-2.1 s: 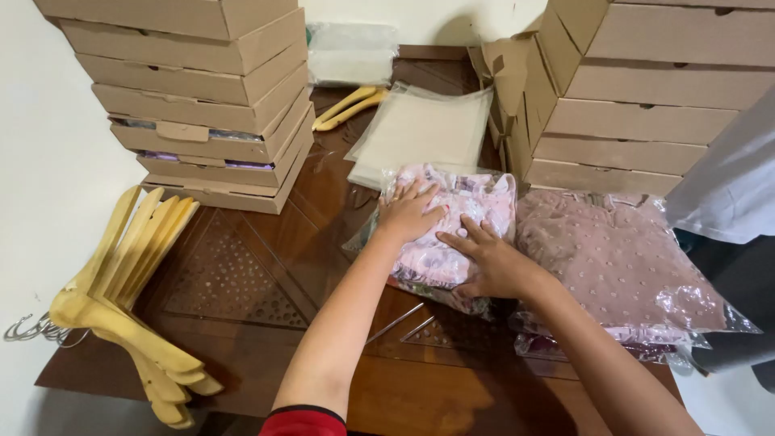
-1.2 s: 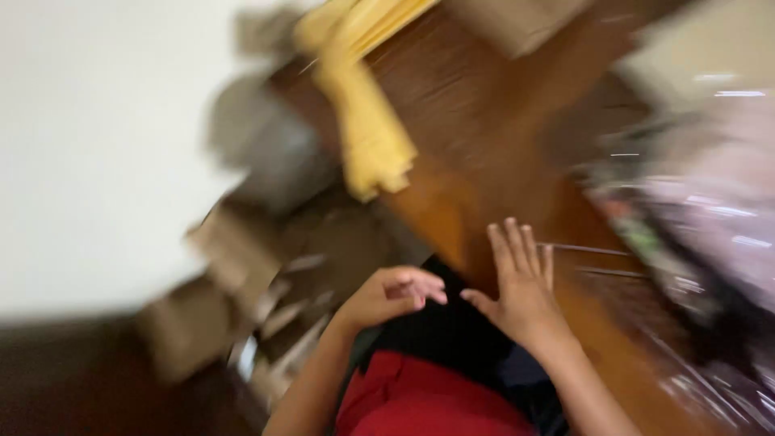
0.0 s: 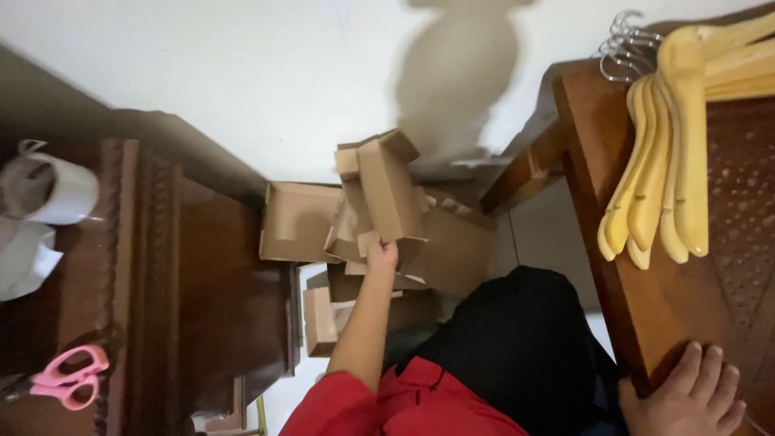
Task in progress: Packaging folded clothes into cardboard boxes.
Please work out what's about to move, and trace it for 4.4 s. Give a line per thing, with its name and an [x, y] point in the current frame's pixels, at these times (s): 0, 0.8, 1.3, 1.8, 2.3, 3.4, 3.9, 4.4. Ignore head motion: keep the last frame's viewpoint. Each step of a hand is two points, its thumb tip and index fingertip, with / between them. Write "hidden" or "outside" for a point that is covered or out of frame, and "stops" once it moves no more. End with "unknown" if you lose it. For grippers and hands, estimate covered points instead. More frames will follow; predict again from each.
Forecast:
cardboard mailer box: [381, 191] [557, 126] outside outside outside outside outside outside
left hand: [377, 224]/[378, 219] [514, 245]/[531, 233] [651, 314]/[676, 314] outside/[747, 421] outside outside outside outside
right hand: [635, 389]/[702, 347] [627, 260]/[625, 232] outside outside outside outside outside outside

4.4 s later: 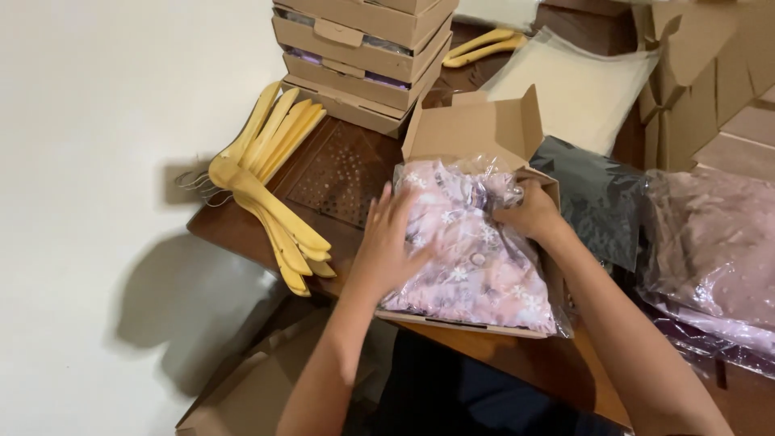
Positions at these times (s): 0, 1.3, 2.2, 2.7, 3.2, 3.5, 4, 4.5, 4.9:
pink floral garment in clear bag: [466, 248] [444, 247] [444, 250] [441, 260] [427, 269] [430, 265] [446, 270] [447, 262] [447, 262]
cardboard mailer box: [470, 212] [470, 212] [470, 212] [470, 212] [470, 212] [470, 212] [466, 186] [455, 182] [460, 178]
left hand: [441, 241]/[418, 185] [409, 165]/[400, 155] [363, 169]/[351, 134] [382, 221]/[373, 197] [379, 193]/[382, 193] [386, 201]/[385, 205] [393, 220]/[393, 214] [393, 210]/[388, 202] [370, 184]/[387, 182]
right hand: [496, 214]/[514, 188] [503, 202]/[525, 179] [567, 176]/[600, 139] [531, 233]/[537, 206] [491, 207]/[496, 192] [484, 207]/[484, 204] [496, 194]/[520, 180] [516, 183]/[517, 182] [521, 171]/[516, 167]

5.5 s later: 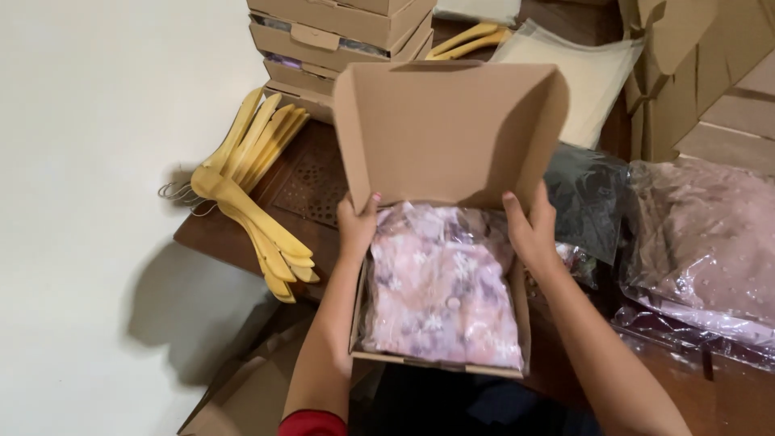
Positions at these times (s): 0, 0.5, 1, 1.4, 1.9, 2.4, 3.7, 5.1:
pink floral garment in clear bag: [441, 291] [441, 291] [441, 291] [436, 294] [436, 297] [411, 358] hidden hidden
cardboard mailer box: [446, 224] [446, 246] [446, 279] [438, 278] [439, 269] [431, 287] [421, 263] [427, 258]
left hand: [376, 194]/[372, 189] [372, 201]/[371, 186] [381, 276]/[354, 222] [381, 262]/[354, 220] [355, 264]/[354, 246] [385, 366]/[380, 307] [399, 363]/[396, 336] [366, 275]/[340, 229]
right hand: [515, 194]/[527, 172] [519, 214]/[515, 207] [510, 223]/[508, 214] [407, 390]/[387, 321] [439, 354]/[436, 333] [518, 333]/[499, 295] [478, 329]/[474, 301] [453, 215]/[455, 184]

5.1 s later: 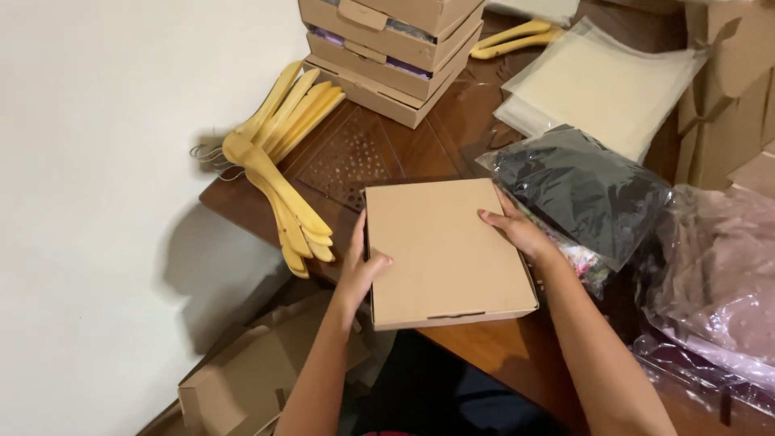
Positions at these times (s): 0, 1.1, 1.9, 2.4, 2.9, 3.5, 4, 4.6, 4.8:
cardboard mailer box: [446, 252] [418, 257] [358, 141] [406, 136] stops
cardboard mailer box: [260, 369] [260, 369] [260, 369] [260, 369] [260, 369] [279, 377] [233, 403] [135, 337] [300, 264]
left hand: [385, 258]/[366, 209] [395, 258]/[361, 208] [417, 243]/[423, 238] [427, 260]/[433, 264] [353, 378]/[344, 356] [311, 409]/[306, 400] [255, 400]/[241, 390] outside [181, 410]/[137, 422]
right hand: [480, 212]/[486, 183] [502, 314]/[511, 240] [412, 224]/[407, 191] [440, 272]/[433, 246] [461, 342]/[456, 286] [500, 341]/[487, 294] [483, 334]/[469, 286] [361, 374]/[350, 335] [419, 321]/[359, 256]

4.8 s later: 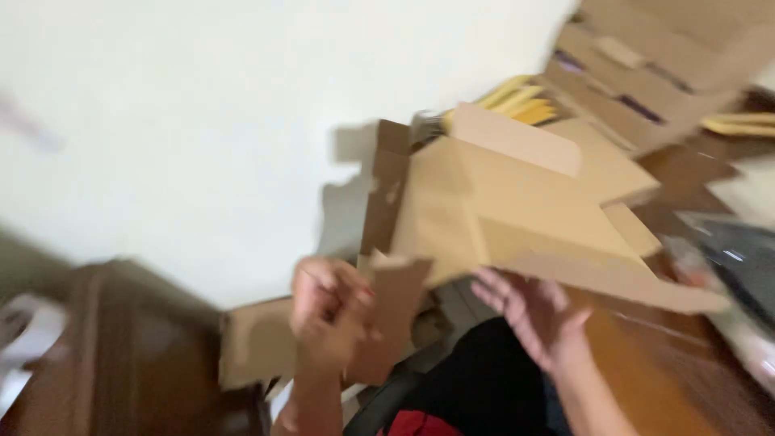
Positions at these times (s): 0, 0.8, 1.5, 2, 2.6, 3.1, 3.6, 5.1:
cardboard mailer box: [484, 224] [617, 267] [608, 260] [612, 270] [666, 293] [674, 311] [632, 315] [633, 329]
black garment in clear bag: [739, 260] outside outside outside [655, 325] [696, 353] [718, 369] [718, 369]
left hand: [360, 290]/[337, 282] [733, 279]/[734, 267] [713, 278]/[713, 276] [745, 306]/[751, 292] [575, 277]/[588, 268] [579, 297]/[580, 258] [586, 240]/[601, 243] [577, 254]/[588, 255]
right hand: [572, 312]/[518, 243] outside outside outside [704, 344]/[747, 345] outside [762, 344]/[768, 326] [753, 361]/[750, 351]

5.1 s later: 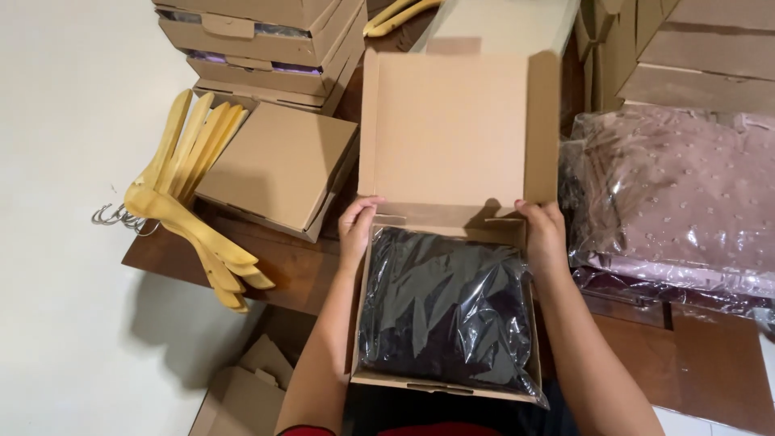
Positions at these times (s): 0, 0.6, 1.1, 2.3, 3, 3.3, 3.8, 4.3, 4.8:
cardboard mailer box: [454, 230] [452, 221] [459, 224] [467, 248] [468, 294] [465, 277] [477, 288] [473, 319] [473, 318]
left hand: [373, 208]/[381, 202] [356, 221]/[360, 224] [373, 203]/[350, 182] [400, 237]/[387, 212] [385, 280]/[367, 239] [380, 297]/[362, 239] [378, 293]/[370, 237] [404, 323]/[385, 268] [418, 418]/[411, 341]
right hand: [522, 206]/[519, 197] [539, 193]/[525, 191] [541, 195]/[532, 198] [539, 199]/[541, 191] [571, 314]/[580, 268] [587, 208]/[582, 204] [601, 292]/[582, 241] [556, 428]/[564, 364] outside/[554, 365]

